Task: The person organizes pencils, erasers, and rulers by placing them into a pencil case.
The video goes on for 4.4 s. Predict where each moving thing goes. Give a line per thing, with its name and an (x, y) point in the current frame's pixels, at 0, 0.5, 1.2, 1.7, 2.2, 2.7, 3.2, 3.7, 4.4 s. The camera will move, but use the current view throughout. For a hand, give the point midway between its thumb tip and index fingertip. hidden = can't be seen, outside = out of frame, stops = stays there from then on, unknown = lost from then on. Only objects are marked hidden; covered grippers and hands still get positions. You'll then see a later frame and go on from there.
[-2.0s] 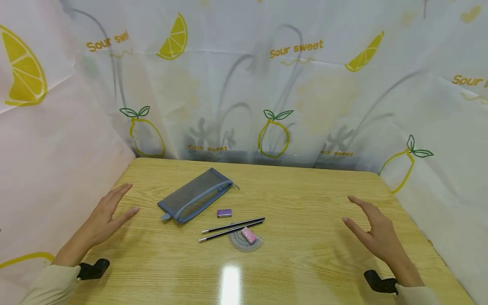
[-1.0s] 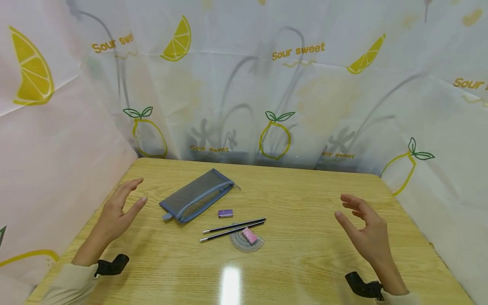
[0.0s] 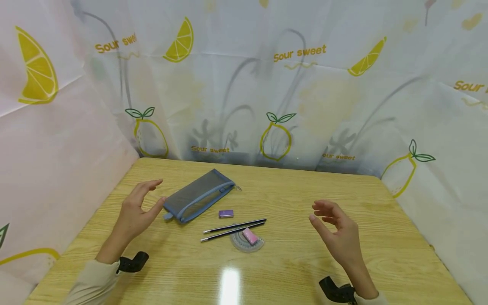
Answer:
left hand: (159, 191) (168, 196) (173, 198) (177, 201) (181, 202) (184, 203) stops
right hand: (309, 211) (294, 216) (271, 225) (258, 233) (252, 237) (250, 240) stops

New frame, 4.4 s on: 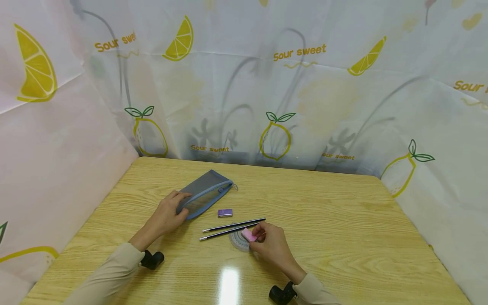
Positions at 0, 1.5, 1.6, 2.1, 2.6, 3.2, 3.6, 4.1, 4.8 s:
pink eraser: (249, 235) (246, 227) (245, 226) (238, 220) (233, 215) (230, 210) (227, 208) (223, 201) (216, 198)
right hand: (248, 242) (245, 232) (244, 232) (237, 226) (232, 220) (228, 215) (227, 213) (222, 206) (215, 202)

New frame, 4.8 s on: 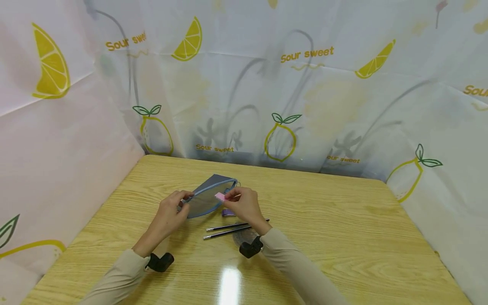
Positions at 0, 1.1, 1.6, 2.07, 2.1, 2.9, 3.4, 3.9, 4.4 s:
right hand: (220, 202) (214, 197) (212, 198) (211, 200) (211, 200) (209, 196) stops

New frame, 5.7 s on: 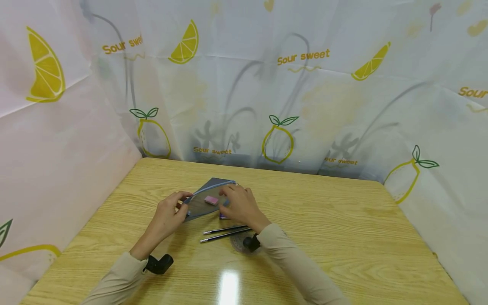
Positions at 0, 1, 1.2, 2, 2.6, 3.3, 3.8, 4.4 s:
right hand: (215, 201) (226, 207) (226, 208) (226, 214) stops

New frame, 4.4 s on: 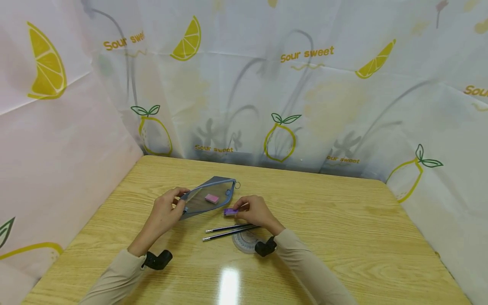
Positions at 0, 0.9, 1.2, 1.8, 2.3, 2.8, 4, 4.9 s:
purple eraser: (230, 213) (233, 209) (233, 206) (226, 197) (223, 195) (220, 193) (215, 195) (215, 195)
right hand: (230, 214) (233, 212) (233, 207) (225, 200) (222, 198) (219, 197) (214, 197) (212, 196)

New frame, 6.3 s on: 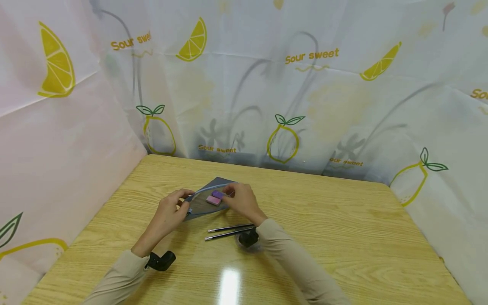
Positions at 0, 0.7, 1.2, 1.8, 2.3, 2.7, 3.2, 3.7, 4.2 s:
right hand: (218, 195) (222, 192) (227, 195) (231, 198) (233, 204) (234, 210) (236, 221) (235, 228) (236, 233)

